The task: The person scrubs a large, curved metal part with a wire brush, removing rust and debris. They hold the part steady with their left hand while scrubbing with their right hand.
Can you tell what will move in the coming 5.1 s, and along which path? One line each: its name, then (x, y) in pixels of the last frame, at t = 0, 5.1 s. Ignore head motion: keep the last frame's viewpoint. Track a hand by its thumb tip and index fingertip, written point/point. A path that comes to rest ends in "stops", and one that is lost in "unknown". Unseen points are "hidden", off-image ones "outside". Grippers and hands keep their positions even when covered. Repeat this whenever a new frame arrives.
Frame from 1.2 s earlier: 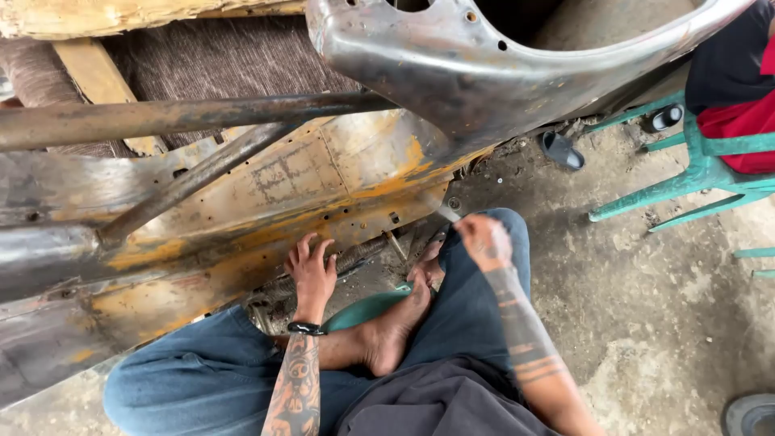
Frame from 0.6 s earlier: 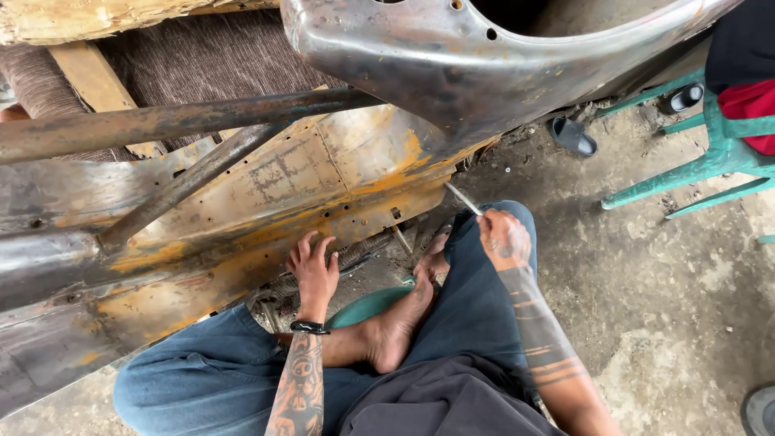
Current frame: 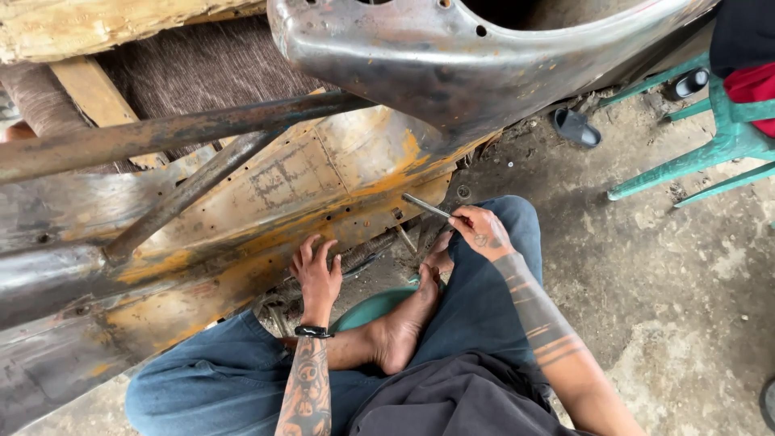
wire brush with red handle: (436, 211) (420, 184)
right hand: (453, 220)/(453, 216) (445, 191)/(428, 179)

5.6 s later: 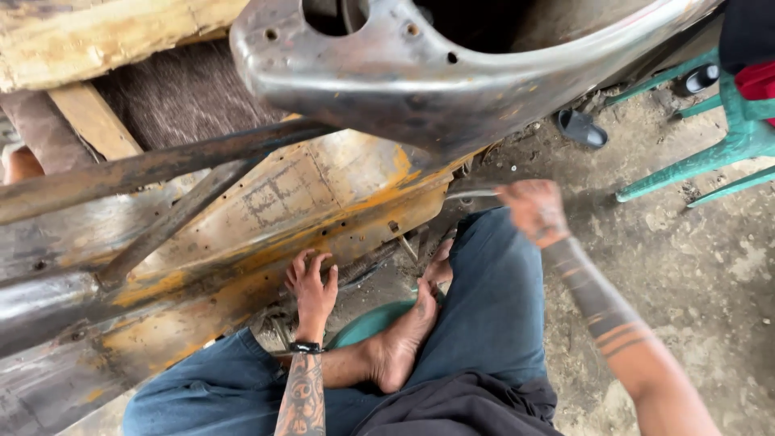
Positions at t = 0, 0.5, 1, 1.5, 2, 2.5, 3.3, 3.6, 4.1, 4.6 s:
wire brush with red handle: (483, 193) (478, 171) (476, 212) (444, 233) (450, 226) (456, 224) (464, 218) stops
left hand: (335, 264)/(331, 255) (335, 266)/(334, 249) (344, 264)/(340, 251) (346, 263)/(341, 249) (347, 263)/(342, 249) (348, 265)/(343, 250) (350, 264)/(345, 251) stops
right hand: (552, 204)/(537, 180) (505, 178)/(498, 170) (505, 226)/(499, 223) (454, 254)/(454, 230) (461, 245)/(457, 226) (462, 242)/(460, 223) stops

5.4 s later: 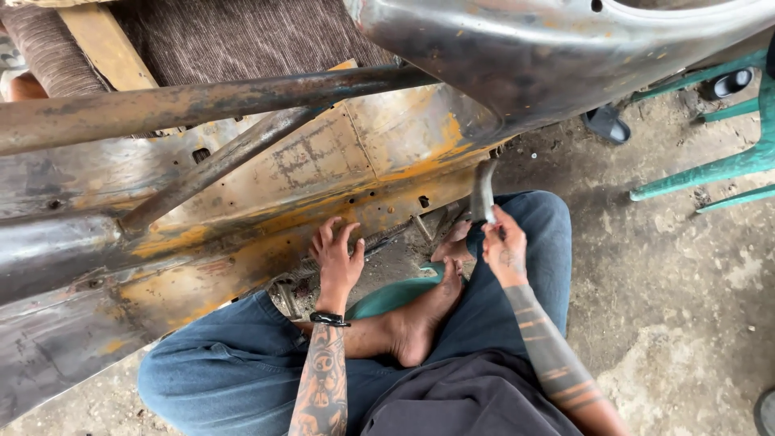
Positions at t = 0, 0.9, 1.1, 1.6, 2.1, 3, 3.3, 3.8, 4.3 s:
wire brush with red handle: (487, 207) (456, 218) (441, 228) (451, 228) (455, 229) (476, 215) (472, 207) (463, 212) (476, 198)
right hand: (489, 228)/(489, 209) (469, 235)/(464, 218) (463, 234)/(456, 220) (474, 237)/(471, 217) (472, 244)/(468, 225) (483, 244)/(480, 227) (483, 238)/(479, 220) (479, 240)/(468, 213) (495, 225)/(481, 199)

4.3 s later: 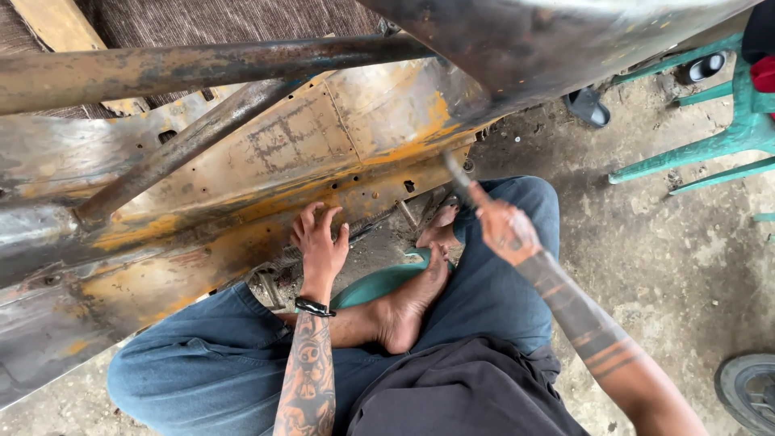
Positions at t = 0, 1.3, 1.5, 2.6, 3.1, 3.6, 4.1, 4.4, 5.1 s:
wire brush with red handle: (464, 183) (485, 168) (497, 175) (454, 156) (435, 169) (534, 145) (443, 164) (491, 171) (451, 160)
left hand: (348, 227)/(342, 212) (344, 225)/(338, 208) (342, 223)/(337, 208) (327, 218)/(322, 197) (329, 225)/(321, 199) (330, 228)/(322, 198) (318, 229)/(318, 198) (350, 165)/(349, 138) (391, 127)/(356, 72)
right hand: (481, 212)/(469, 184) (498, 201)/(488, 172) (512, 201)/(502, 174) (467, 148)/(480, 138) (434, 171)/(458, 169) (527, 152)/(552, 171) (444, 168)/(472, 183) (496, 176)/(519, 193) (465, 158)/(486, 182)

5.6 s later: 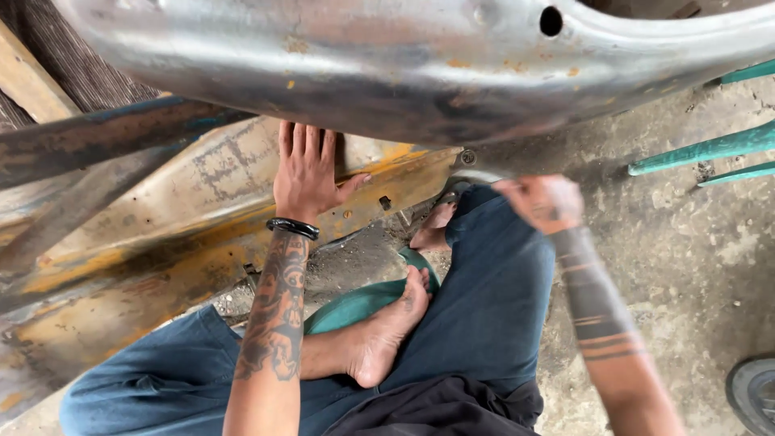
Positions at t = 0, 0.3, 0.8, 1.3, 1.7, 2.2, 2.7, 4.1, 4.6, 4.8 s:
wire brush with red handle: (488, 178) (458, 183) (407, 200) (426, 199) (543, 149) (477, 162) (439, 190) (456, 187) (464, 169) (486, 162)
right hand: (498, 183)/(528, 203) (468, 185)/(500, 201) (419, 207)/(453, 216) (440, 204)/(471, 207) (541, 160)/(576, 184) (481, 178)/(510, 190) (450, 191)/(482, 204) (467, 189)/(493, 204) (470, 181)/(490, 198) (486, 169)/(509, 192)

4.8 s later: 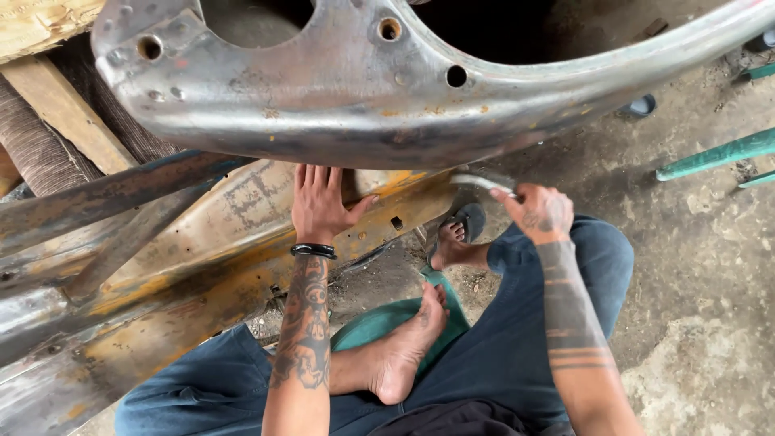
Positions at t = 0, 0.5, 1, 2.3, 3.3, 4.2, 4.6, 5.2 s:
wire brush with red handle: (490, 185) (481, 191) (470, 197) (500, 181) (483, 193) (434, 227) (482, 208) (506, 200)
right hand: (491, 192)/(518, 211) (486, 201)/(513, 220) (478, 204)/(501, 223) (506, 190)/(530, 216) (485, 202)/(510, 229) (448, 225)/(468, 238) (489, 212)/(508, 233) (503, 214)/(523, 238)

